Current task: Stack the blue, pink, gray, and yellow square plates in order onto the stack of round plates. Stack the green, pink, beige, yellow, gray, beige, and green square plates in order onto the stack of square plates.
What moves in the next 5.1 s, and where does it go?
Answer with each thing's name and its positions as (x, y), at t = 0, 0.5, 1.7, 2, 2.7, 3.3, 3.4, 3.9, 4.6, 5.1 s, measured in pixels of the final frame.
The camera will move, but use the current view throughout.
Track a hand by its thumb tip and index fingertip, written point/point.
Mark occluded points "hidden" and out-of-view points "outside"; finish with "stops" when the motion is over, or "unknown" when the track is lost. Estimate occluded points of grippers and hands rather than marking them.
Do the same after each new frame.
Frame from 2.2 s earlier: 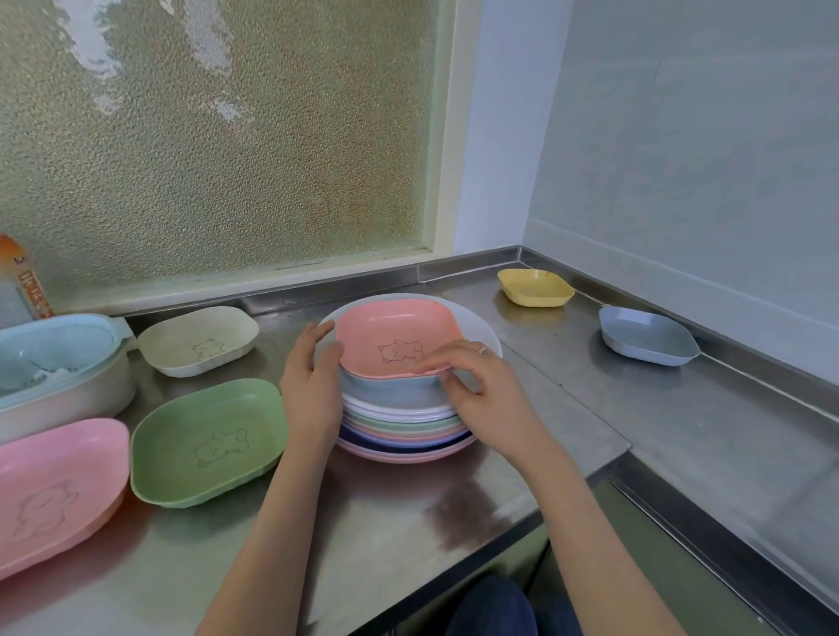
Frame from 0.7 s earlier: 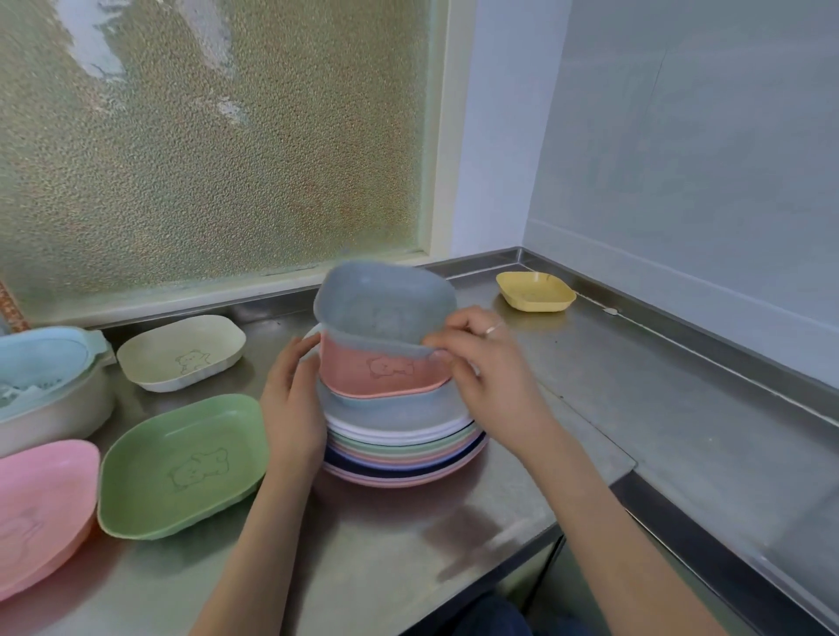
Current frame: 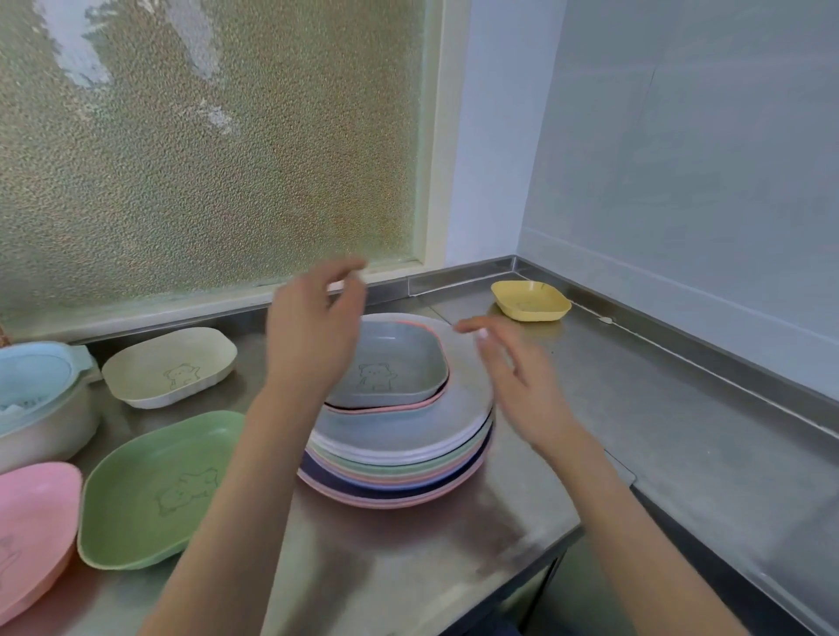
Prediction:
yellow square plate: (531, 300) (544, 294) (511, 269) (389, 323) (357, 384) (211, 453) stops
green square plate: (160, 489) (160, 489) (160, 489) (160, 489) (160, 489) (172, 490) (178, 483) (200, 376) (387, 351) (387, 347)
pink square plate: (31, 538) (31, 538) (31, 538) (31, 538) (31, 538) (31, 538) (31, 538) (56, 526) (75, 523) (103, 498)
left hand: (353, 274)/(370, 259) (521, 288)/(538, 289) (458, 280)/(449, 283) (333, 301)/(349, 291) (317, 354)/(319, 323) (33, 494)/(74, 463) (14, 558)/(46, 515) (73, 607)/(104, 601) (100, 611)/(140, 573) (120, 580)/(156, 523)
right hand: (479, 328)/(456, 331) (546, 318)/(531, 293) (518, 331)/(500, 321) (422, 357)/(388, 340) (391, 397)/(394, 413) (201, 541)/(163, 510) (196, 536)/(168, 517) (229, 450)/(187, 430) (384, 401)/(384, 403) (376, 399)/(369, 395)

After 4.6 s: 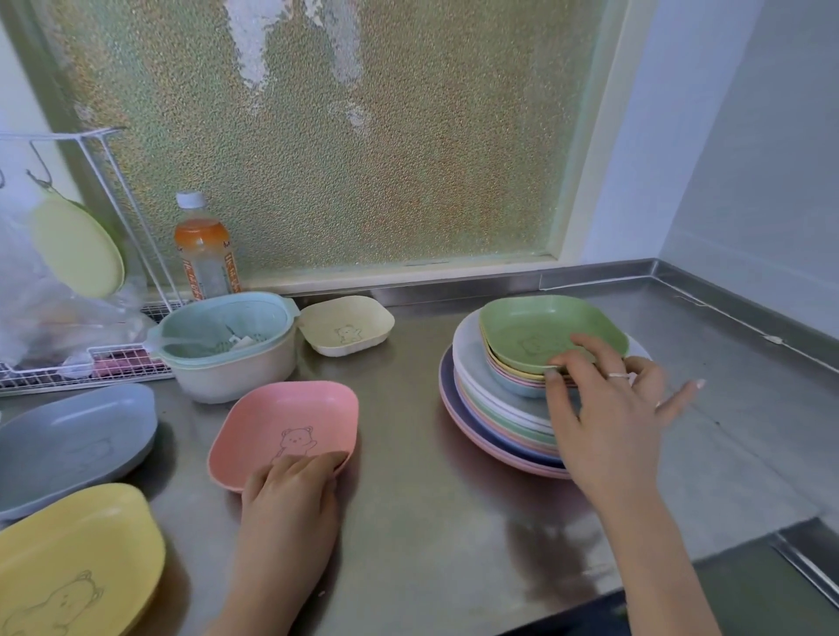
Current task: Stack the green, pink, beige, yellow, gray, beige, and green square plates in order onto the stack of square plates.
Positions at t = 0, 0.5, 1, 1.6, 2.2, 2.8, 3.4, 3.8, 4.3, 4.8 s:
green square plate: (548, 334) (547, 331) (569, 377) (569, 377) (569, 377) (569, 377) (569, 377) hidden hidden hidden
pink square plate: (286, 433) (320, 416) (543, 291) (577, 323) (544, 327) (544, 327) (544, 327) (544, 327) hidden hidden
beige square plate: (345, 325) (345, 325) (345, 325) (345, 325) (345, 325) (343, 329) (434, 243) (571, 317) (579, 322) (622, 403)
yellow square plate: (72, 566) (72, 566) (72, 566) (72, 566) (72, 566) (72, 566) (72, 566) (72, 566) (72, 566) outside
left hand: (323, 498)/(343, 479) (342, 477)/(361, 442) (507, 381)/(556, 352) (523, 371)/(521, 366) (348, 347)/(363, 344) (313, 365)/(325, 369) (329, 374)/(335, 368) (325, 363)/(327, 354) (315, 368)/(318, 366) (171, 529)/(122, 533)
right hand: (554, 377)/(554, 379) (552, 373)/(541, 370) (581, 357)/(576, 327) (564, 368)/(553, 378) (463, 339)/(450, 330) (338, 365)/(334, 360) (432, 310)/(402, 280) (525, 352)/(503, 341) (514, 353)/(503, 354) (355, 447)/(337, 429)

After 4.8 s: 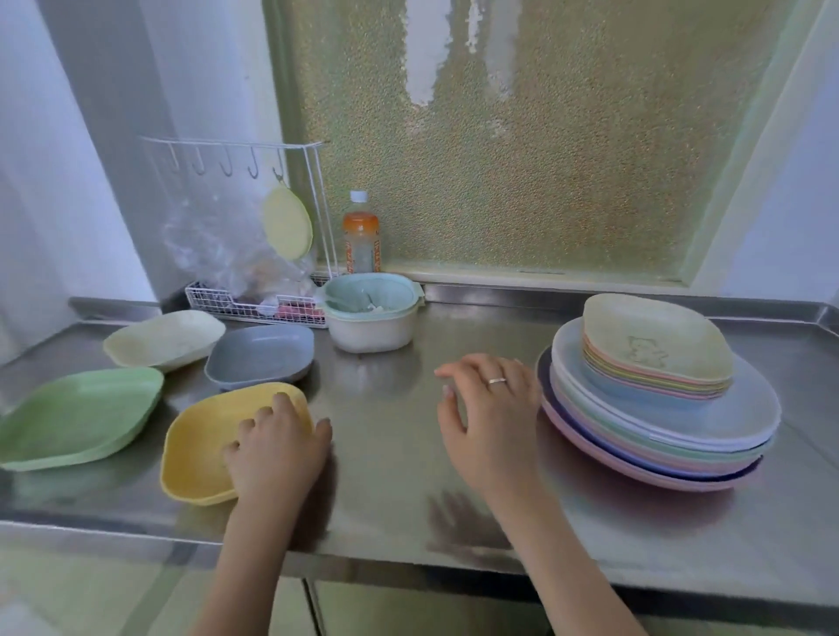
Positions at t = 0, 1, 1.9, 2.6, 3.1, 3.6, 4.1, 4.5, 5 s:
yellow square plate: (225, 441) (576, 294) (653, 333) (672, 332) stops
gray square plate: (261, 357) (256, 357) (475, 378) (460, 374) (441, 393) (289, 402) (287, 398) (408, 408) (476, 408)
beige square plate: (165, 340) (165, 340) (165, 340) (165, 340) (165, 340) (165, 340) (209, 351) (299, 380) (359, 378)
left hand: (317, 422)/(287, 416) (305, 399)/(306, 376) (496, 442)/(512, 430) (478, 408)/(471, 378) (302, 419)/(317, 406) (172, 382)/(136, 335) (195, 383)/(202, 379) (274, 415)/(286, 417) (356, 425)/(361, 400)
right hand: (454, 393)/(443, 376) (590, 340)/(572, 316) (658, 358)/(674, 386) (494, 430)/(477, 385) (453, 435)/(461, 442) (318, 444)/(328, 448) (320, 439)/(330, 444) (421, 457)/(430, 459) (467, 445)/(467, 446)

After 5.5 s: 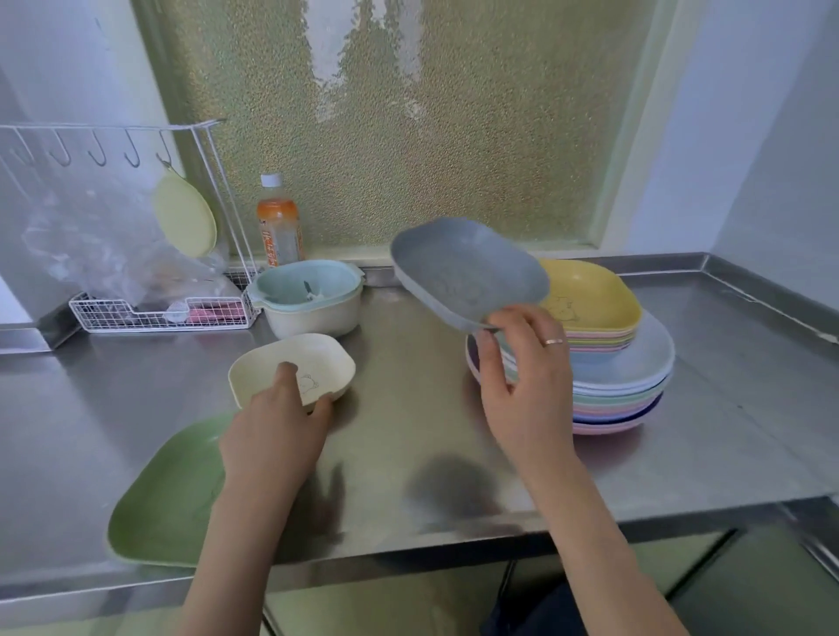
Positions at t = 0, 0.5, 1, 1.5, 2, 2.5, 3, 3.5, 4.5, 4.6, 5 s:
gray square plate: (468, 273) (571, 280) (589, 283) (593, 284) (620, 280) (620, 280) hidden hidden hidden hidden hidden
beige square plate: (292, 372) (305, 366) (311, 367) (322, 363) (410, 320) (505, 250) (571, 285) (572, 286) stops
green square plate: (170, 496) (170, 496) (170, 496) (170, 496) (170, 496) (170, 496) (251, 439) (312, 408) (353, 388) (354, 389) (371, 390)
left hand: (322, 389)/(292, 368) (330, 398)/(322, 393) (317, 411)/(316, 392) (314, 386)/(317, 386) (397, 366)/(396, 369) (352, 422)/(315, 395) (339, 430)/(350, 385) (382, 428)/(401, 383) (395, 416)/(411, 382) (399, 413)/(407, 386) (348, 408)/(342, 390)
right hand: (489, 333)/(489, 324) (584, 323)/(590, 324) (614, 322)/(591, 310) (588, 319)/(574, 328) (437, 373)/(420, 333) (531, 309)/(530, 302) (588, 309)/(607, 308) (598, 309)/(593, 317) (452, 422)/(411, 370) (431, 432)/(404, 390) (400, 429)/(389, 428)

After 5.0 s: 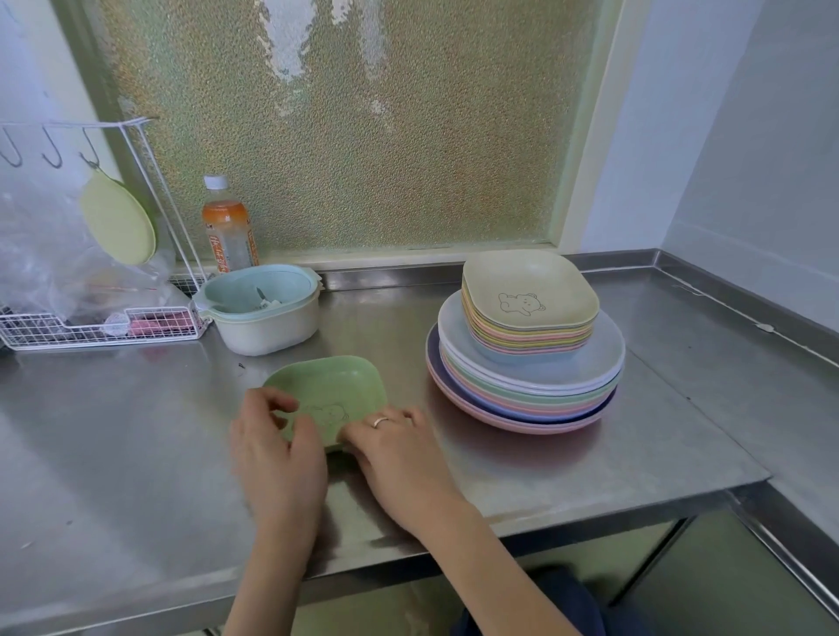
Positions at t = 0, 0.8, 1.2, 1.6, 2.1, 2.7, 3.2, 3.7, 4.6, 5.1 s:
green square plate: (324, 401) (525, 285) (527, 285) (531, 286) (531, 286) (530, 289) (445, 266) (407, 245) (393, 246) (392, 246)
stack of round plates: (527, 375) (527, 375) (527, 375) (527, 375) (527, 375) (538, 373) (453, 336) (412, 304) (400, 307) (399, 308)
left hand: (297, 422)/(292, 403) (297, 416)/(304, 403) (312, 411)/(314, 401) (483, 264)/(464, 236) (477, 255)/(492, 246) (439, 322)/(458, 320) (372, 306)/(389, 304) (343, 280)/(347, 276) (324, 283)/(320, 276) (322, 279)/(328, 272)
right hand: (356, 440)/(345, 440) (581, 334)/(561, 328) (559, 325)/(548, 315) (574, 345)/(597, 296) (596, 362)/(624, 328) (599, 360)/(620, 329) (510, 323)/(519, 300) (467, 292)/(474, 270) (455, 292)/(462, 273) (462, 265)/(468, 259)

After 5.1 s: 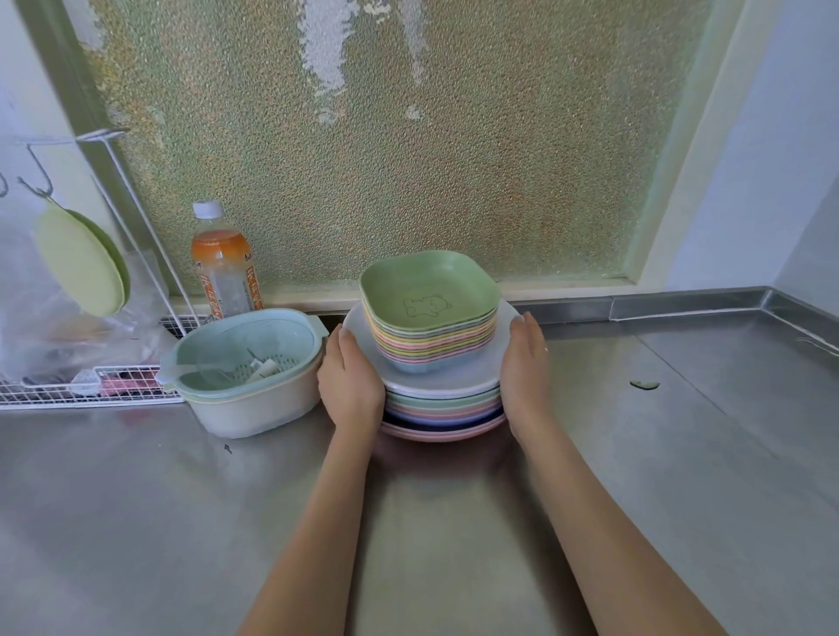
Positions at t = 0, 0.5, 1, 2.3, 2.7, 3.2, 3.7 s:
left hand: (336, 336)/(345, 322) (333, 338)/(355, 332) (348, 301)/(330, 264) (379, 270)/(397, 252) (378, 278)/(395, 262) (345, 296)/(351, 273) (347, 338)/(346, 306)
right hand: (521, 320)/(527, 307) (520, 317)/(530, 313) (466, 298)/(506, 286) (489, 287)/(481, 263) (484, 286)/(476, 263) (539, 291)/(526, 290) (519, 314)/(509, 302)

